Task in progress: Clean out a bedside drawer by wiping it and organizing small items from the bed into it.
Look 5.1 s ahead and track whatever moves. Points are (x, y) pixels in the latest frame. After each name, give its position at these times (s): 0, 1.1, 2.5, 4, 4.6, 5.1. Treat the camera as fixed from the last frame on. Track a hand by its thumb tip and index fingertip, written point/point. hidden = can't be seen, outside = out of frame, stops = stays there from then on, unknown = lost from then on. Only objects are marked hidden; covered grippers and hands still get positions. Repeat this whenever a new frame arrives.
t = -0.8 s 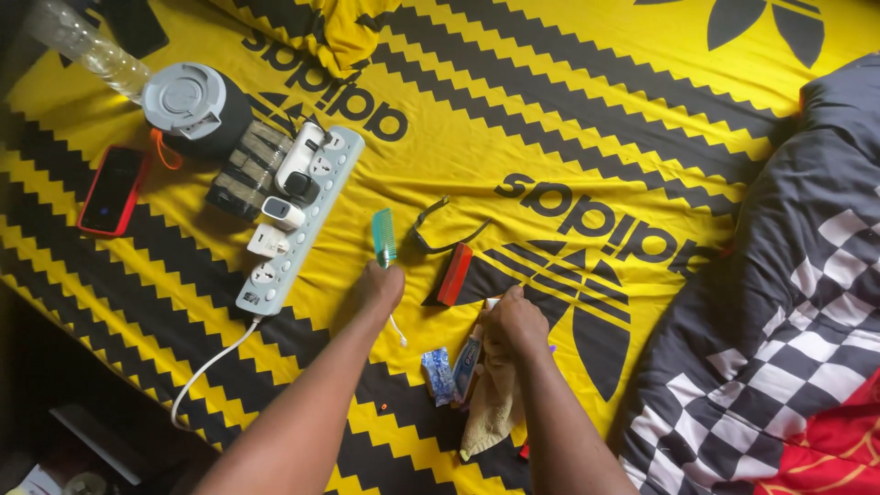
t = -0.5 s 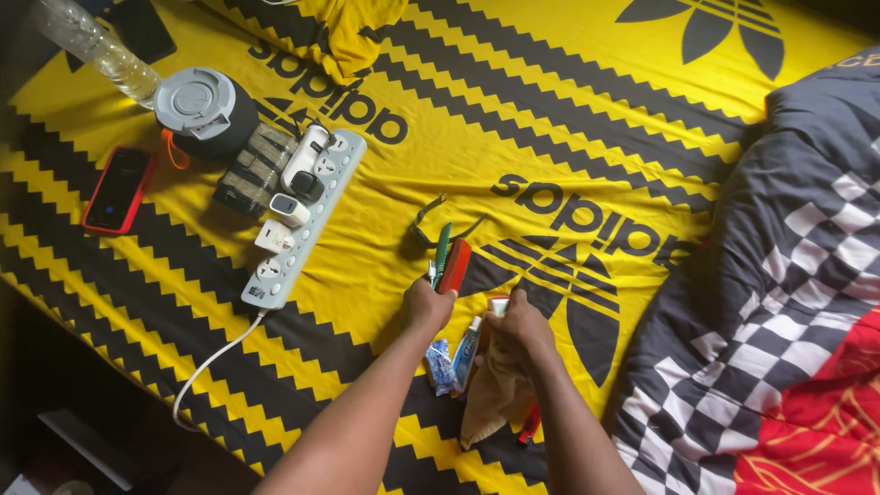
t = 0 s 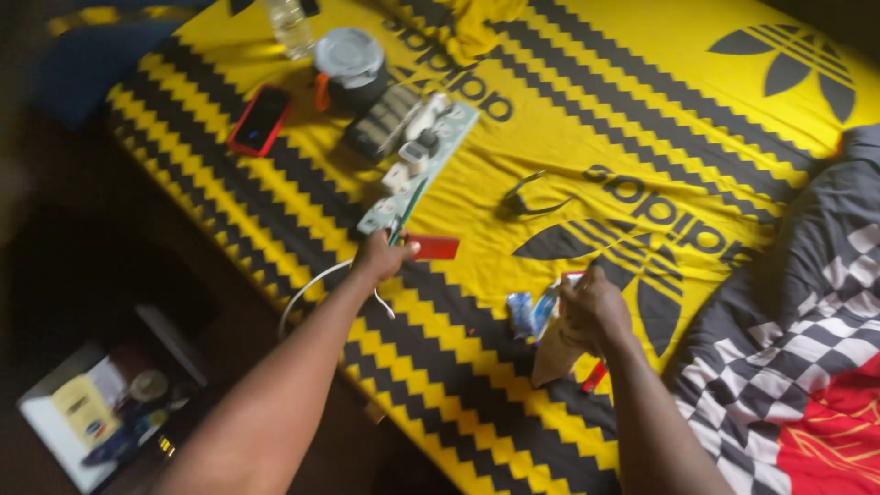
teal comb: (406, 217) outside (128, 420) stops
red rectangular case: (432, 247) outside (154, 425) stops
pale yellow cloth: (557, 351) (153, 427) (167, 429) (455, 420) (434, 371) (437, 368)
bunch of toothbrush, toothpaste tubes and blue packet: (533, 311) (533, 311) (533, 311) (533, 311) (533, 311) (562, 312)
small red stick: (594, 375) (594, 375) (594, 375) (594, 375) (601, 358) hidden
small pinkish-brown box: (571, 281) hidden (165, 376) stops
left hand: (418, 246)/(406, 240) outside (100, 447)/(85, 442) (440, 397)/(445, 367) (399, 357)/(384, 350) (401, 365)/(385, 357)
right hand: (563, 295)/(580, 283) (138, 410)/(121, 393) (139, 410)/(159, 396) (474, 398)/(475, 374) (588, 366)/(618, 341) (564, 310)/(605, 315)

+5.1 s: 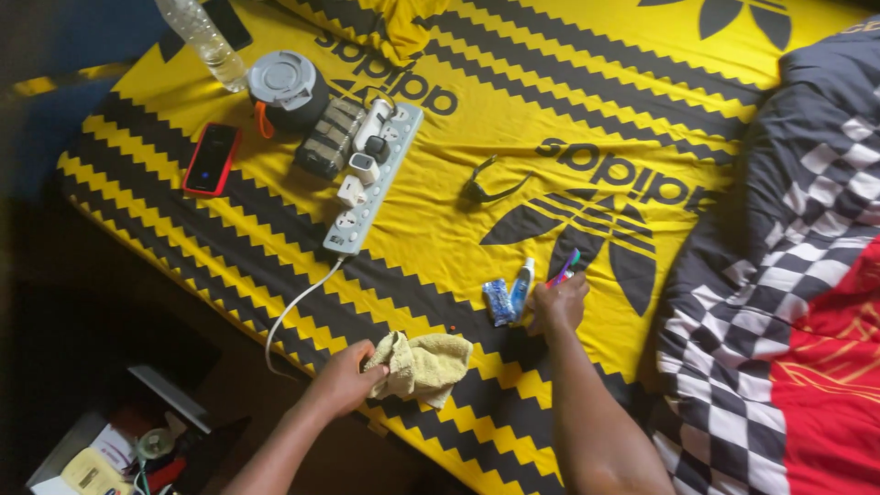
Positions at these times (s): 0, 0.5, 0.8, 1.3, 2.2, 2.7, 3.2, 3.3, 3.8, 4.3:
pale yellow cloth: (421, 366) (418, 370) (409, 376) (375, 400) outside outside outside outside outside outside
bunch of toothbrush, toothpaste tubes and blue packet: (539, 287) (497, 271) (494, 291) (436, 319) (177, 455) outside outside outside (56, 494) outside
left hand: (383, 370)/(367, 365) (373, 375)/(359, 370) (352, 388)/(342, 378) (313, 423)/(302, 416) outside outside outside outside outside outside
right hand: (542, 285)/(583, 282) (477, 299)/(506, 271) (490, 315)/(505, 294) (434, 340)/(448, 314) (218, 472)/(223, 426) outside outside outside/(20, 461) outside/(149, 486) (125, 483)/(120, 471)

